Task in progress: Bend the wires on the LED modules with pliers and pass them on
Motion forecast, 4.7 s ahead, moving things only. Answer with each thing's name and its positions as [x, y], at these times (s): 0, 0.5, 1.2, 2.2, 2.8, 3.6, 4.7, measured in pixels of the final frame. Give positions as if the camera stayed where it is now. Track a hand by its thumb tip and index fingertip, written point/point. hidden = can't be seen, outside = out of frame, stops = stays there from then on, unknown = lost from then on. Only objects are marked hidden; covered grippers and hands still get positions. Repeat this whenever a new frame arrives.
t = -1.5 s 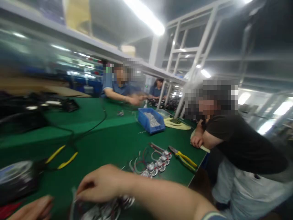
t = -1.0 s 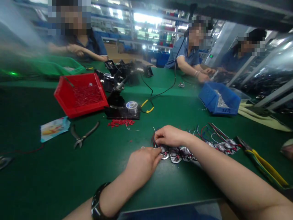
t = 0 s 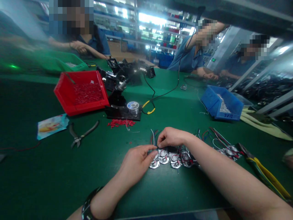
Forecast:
left hand: [156, 152]/[157, 149] [140, 140]/[138, 134] [143, 140]/[141, 137] [141, 141]/[141, 136] [142, 139]/[141, 136] [150, 150]/[149, 148] [150, 151]/[151, 152]

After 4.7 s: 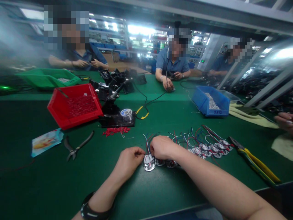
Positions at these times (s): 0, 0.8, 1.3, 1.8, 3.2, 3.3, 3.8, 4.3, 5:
yellow-handled pliers: [250, 158] [250, 158] [250, 158] [250, 158] [247, 156] [252, 159] [170, 186] [164, 178] [164, 177]
wired LED module: [149, 163] [150, 162] [149, 162] [149, 163] [137, 166] [136, 170] [135, 178] stops
left hand: [145, 155]/[147, 156] [145, 156]/[146, 156] [151, 171]/[151, 154] [150, 169]/[151, 158] [135, 172]/[140, 159] [134, 176]/[140, 161] [134, 186]/[142, 168] stops
right hand: [156, 153]/[154, 152] [156, 151]/[153, 150] [153, 155]/[153, 150] [153, 153]/[152, 148] [246, 159]/[254, 155] [250, 162]/[254, 158] [186, 207]/[172, 175] [182, 201]/[169, 169] [181, 200]/[168, 168]

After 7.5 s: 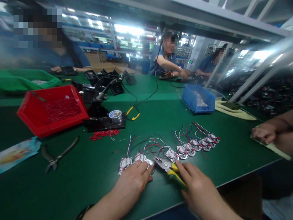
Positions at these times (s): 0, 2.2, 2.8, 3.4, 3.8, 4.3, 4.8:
yellow-handled pliers: [172, 169] [242, 148] [181, 175] [176, 161] [175, 157] [178, 146] [172, 150]
right hand: [190, 187]/[177, 161] [235, 151]/[247, 148] [192, 196]/[183, 171] [189, 179]/[183, 156] [199, 170]/[180, 153] [202, 158]/[178, 144] [194, 149]/[178, 147]

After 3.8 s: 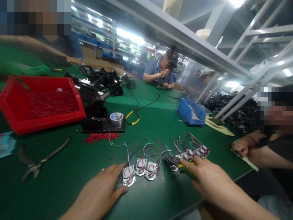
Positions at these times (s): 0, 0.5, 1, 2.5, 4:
yellow-handled pliers: [181, 164] [187, 154] [183, 158] [219, 152] [220, 155]
wired LED module: [129, 175] [129, 175] [129, 176] [133, 162] [165, 127]
wired LED module: [141, 166] [141, 166] [141, 166] [141, 166] [169, 130]
wired LED module: [151, 170] [151, 170] [151, 170] [151, 170] [173, 137]
wired LED module: [199, 154] [199, 154] [199, 154] [199, 154] [194, 163]
wired LED module: [203, 152] [203, 152] [203, 152] [203, 152] [200, 167]
left hand: [125, 183]/[126, 165] [124, 184]/[126, 166] [124, 184]/[126, 165] [132, 164]/[133, 153] [167, 133]/[157, 123]
right hand: [201, 178]/[183, 161] [205, 166]/[184, 152] [198, 157]/[182, 155] [219, 154]/[221, 148] [205, 180]/[200, 156]

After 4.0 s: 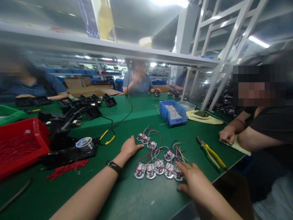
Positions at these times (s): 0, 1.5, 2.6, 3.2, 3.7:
left hand: [143, 143]/[133, 136] [132, 128]/[123, 123] [130, 125]/[130, 126] [163, 110]/[163, 110] [165, 99]/[165, 100]
right hand: [182, 187]/[176, 161] [140, 140]/[151, 125] [143, 133]/[142, 131] [160, 134]/[158, 130] unknown

